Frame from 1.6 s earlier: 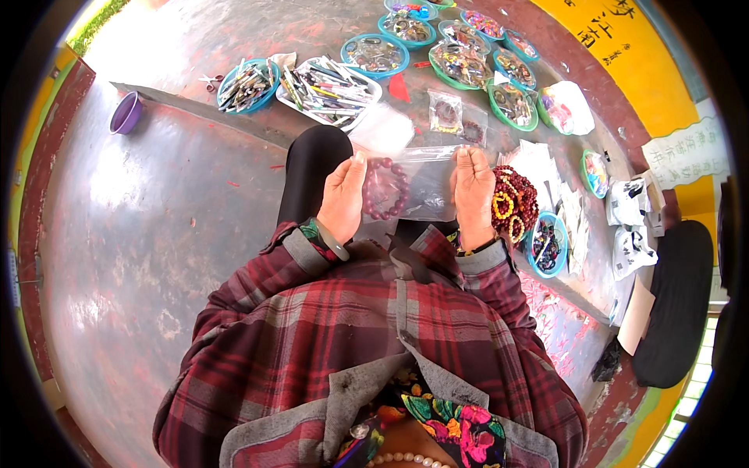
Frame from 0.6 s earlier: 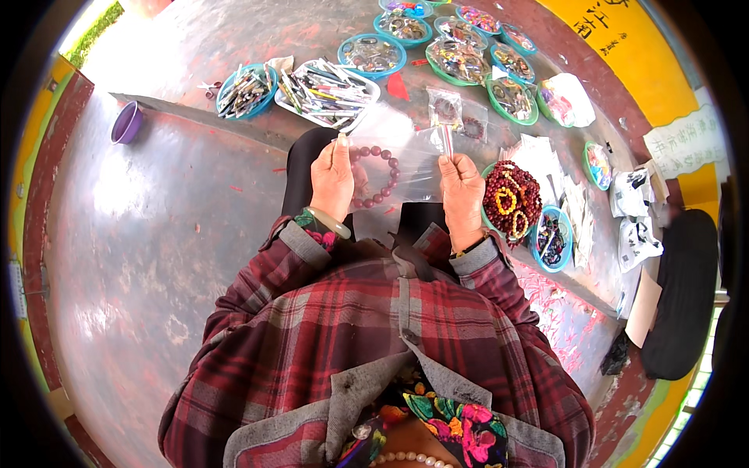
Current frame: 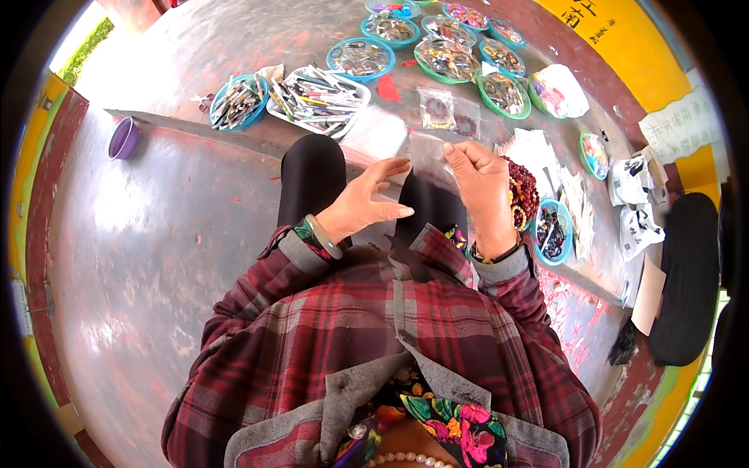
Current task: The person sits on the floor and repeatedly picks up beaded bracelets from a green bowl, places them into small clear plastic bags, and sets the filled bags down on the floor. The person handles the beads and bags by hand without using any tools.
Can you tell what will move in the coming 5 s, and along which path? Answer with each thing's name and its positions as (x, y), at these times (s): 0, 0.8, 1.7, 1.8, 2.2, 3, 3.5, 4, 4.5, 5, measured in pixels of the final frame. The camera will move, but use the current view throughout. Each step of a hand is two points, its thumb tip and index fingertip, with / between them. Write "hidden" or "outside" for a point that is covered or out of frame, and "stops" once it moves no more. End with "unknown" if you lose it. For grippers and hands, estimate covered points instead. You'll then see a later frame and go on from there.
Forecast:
clear plastic bag with dark red bracelet: (428, 164) (401, 167) (457, 111) (465, 113) (471, 106) (465, 117) stops
left hand: (407, 209)/(405, 162) (390, 166)/(419, 173) (362, 136)/(382, 136) (363, 137)/(383, 139) (371, 139)/(390, 145) (380, 144)/(395, 151) (385, 145)/(390, 156) (342, 116)/(353, 120) (364, 122)/(374, 131) (390, 133)/(399, 138)
right hand: (445, 146)/(443, 158) (466, 128)/(447, 136) (488, 131)/(482, 129) (491, 129)/(486, 128) (488, 117)/(483, 116) (479, 132)/(475, 133) (512, 224)/(504, 225) (547, 190)/(552, 187) (528, 168)/(536, 169) (572, 147)/(562, 141)

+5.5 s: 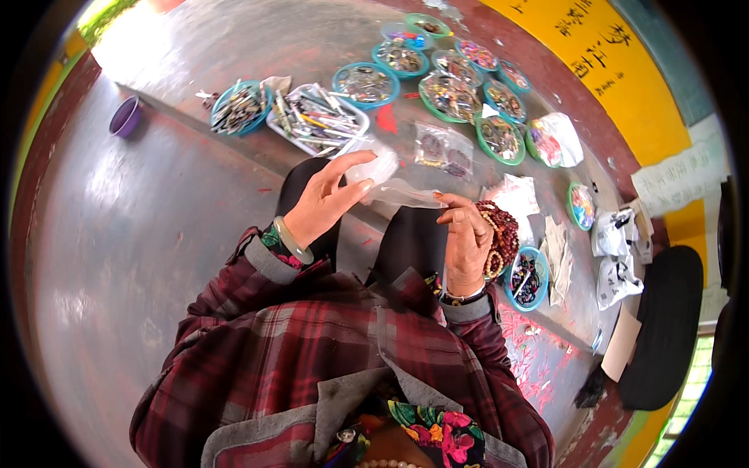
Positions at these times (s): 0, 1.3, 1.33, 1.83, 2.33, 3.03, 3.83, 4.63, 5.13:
clear plastic zip bag: (404, 194) (382, 217) (383, 216) (382, 224) (382, 217) (376, 219) (376, 218) (381, 223) (388, 229)
yellow bead bracelet: (481, 239) (481, 239) (481, 239) (481, 239) (481, 239) (481, 239) (481, 239) (486, 240) (464, 212)
left hand: (363, 184)/(372, 159) (351, 217)/(362, 207) (352, 217)/(363, 207) (360, 218)/(364, 211) (357, 214)/(356, 212) (363, 216)/(366, 207) (360, 208)/(361, 204) (365, 213)/(367, 207) (371, 220)/(368, 219)
right hand: (458, 214)/(441, 220) (419, 213)/(415, 204) (419, 212)/(415, 203) (407, 225)/(410, 206) (377, 250)/(374, 242) (375, 243)/(374, 237) (479, 233)/(485, 228) (496, 237)/(498, 236) (479, 214)/(480, 201)

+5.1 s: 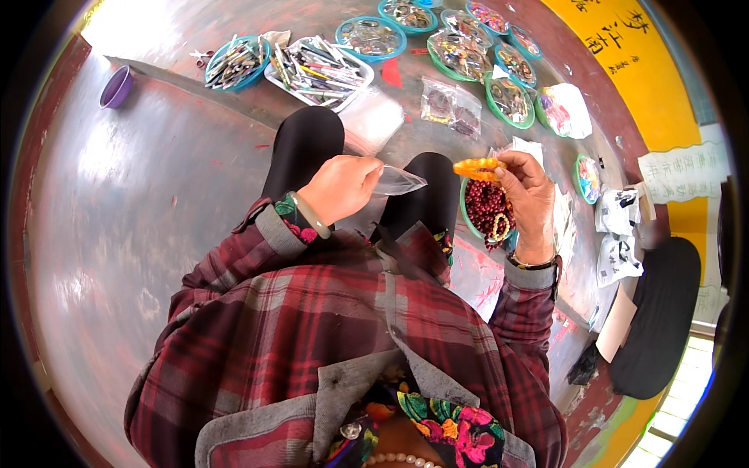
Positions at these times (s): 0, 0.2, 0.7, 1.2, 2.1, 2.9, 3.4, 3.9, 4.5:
clear plastic zip bag: (398, 181) (395, 184) (384, 193) (383, 183) (425, 142) (386, 147) (385, 167) (394, 162) (402, 167)
yellow bead bracelet: (479, 168) (421, 174) (386, 191) (390, 182) (397, 169) (362, 162) (357, 172) (366, 171) (374, 185)
left hand: (379, 171)/(376, 170) (378, 174)/(379, 172) (374, 180)/(378, 180) (369, 169)/(373, 178) (373, 160)/(388, 163) (358, 154)/(355, 155) (353, 152)/(361, 152) (340, 136)/(352, 141) (351, 140)/(373, 146)
right hand: (496, 171)/(498, 159) (443, 175)/(444, 159) (394, 194)/(391, 184) (428, 175)/(427, 157) (419, 165)/(412, 162) (431, 167)/(411, 158) (426, 170)/(410, 163) (441, 162)/(430, 164) (456, 159)/(442, 162)

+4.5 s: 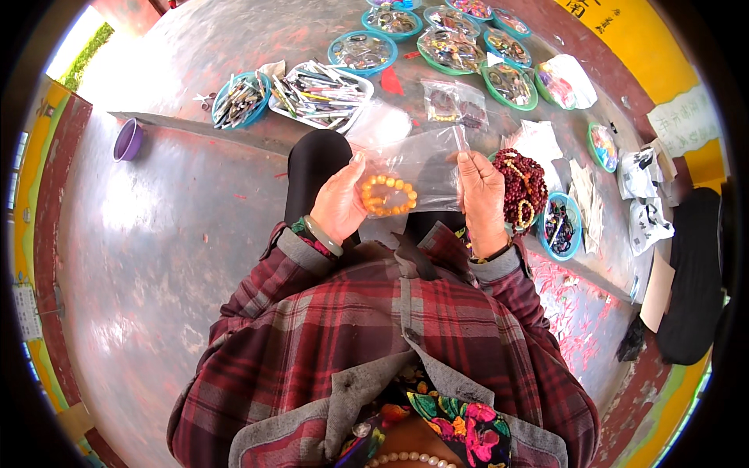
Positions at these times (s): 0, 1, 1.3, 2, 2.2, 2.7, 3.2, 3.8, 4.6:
clear plastic zip bag: (412, 173) (407, 174) (403, 173) (425, 181) (402, 150) (383, 129) (458, 113) (441, 94) (442, 99)
yellow bead bracelet: (389, 195) (383, 194) (381, 195) (404, 216) (392, 191) (392, 163) (464, 131) (445, 101) (447, 106)
left hand: (358, 156)/(381, 158) (342, 154)/(364, 150) (341, 149)/(372, 149) (399, 205)/(413, 195) (385, 181)/(401, 173) (377, 163)/(393, 150) (342, 142)/(360, 135) (391, 164)/(402, 167) (389, 167)/(400, 172)
right hand: (462, 155)/(449, 160) (453, 161)/(447, 166) (455, 152)/(446, 157) (464, 142)/(459, 152) (477, 139)/(468, 150) (407, 161)/(399, 155) (477, 130)/(472, 126) (456, 98)/(452, 98) (491, 149)/(490, 149)

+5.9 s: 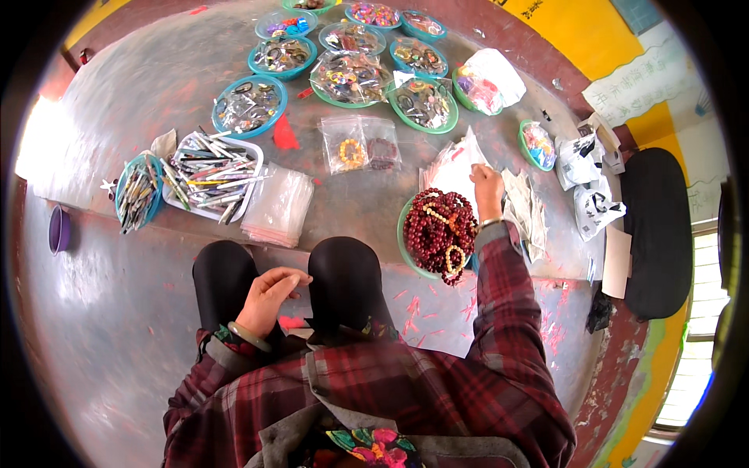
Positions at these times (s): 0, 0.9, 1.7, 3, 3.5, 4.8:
clear plastic zip bag: (470, 158) (257, 301) (270, 314) (272, 310) (284, 316) (291, 308)
left hand: (293, 276)/(306, 280) (271, 327)/(279, 319) (277, 327)/(288, 322) (272, 312)/(269, 300) (270, 318)/(271, 310) (229, 298)/(239, 284)
right hand: (474, 168)/(473, 170) (296, 317)/(290, 311) (293, 318)/(290, 317) (293, 321)/(294, 317) (300, 319)/(295, 307) (329, 299)/(324, 301)

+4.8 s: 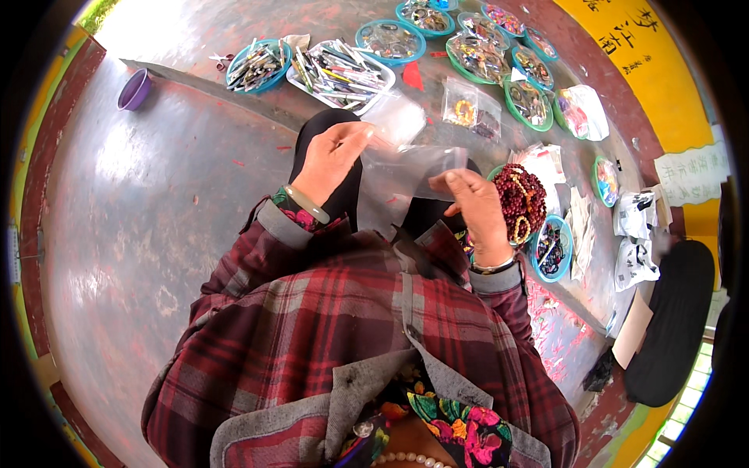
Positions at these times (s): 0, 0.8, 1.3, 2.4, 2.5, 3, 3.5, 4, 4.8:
clear plastic zip bag: (412, 171) (420, 173) (421, 171) (410, 167) (407, 164) (415, 175) (420, 172) (424, 171) (426, 191)
dark red bead bracelet: hidden hidden hidden hidden hidden hidden (533, 191) (540, 184) (443, 171)
left hand: (367, 134)/(372, 135) (360, 136)/(374, 142) (361, 138)/(373, 143) (390, 173)/(397, 161) (388, 173)/(395, 163) (397, 166)/(399, 161) (401, 164)/(402, 161) (404, 163)/(407, 159) (406, 178)/(407, 175)
right hand: (448, 176)/(437, 181) (461, 174)/(442, 177) (471, 170)/(451, 161) (411, 206)/(405, 188) (408, 206)/(404, 192) (473, 189)/(476, 175) (537, 196)/(541, 189) (551, 187)/(552, 181) (472, 177)/(472, 159)

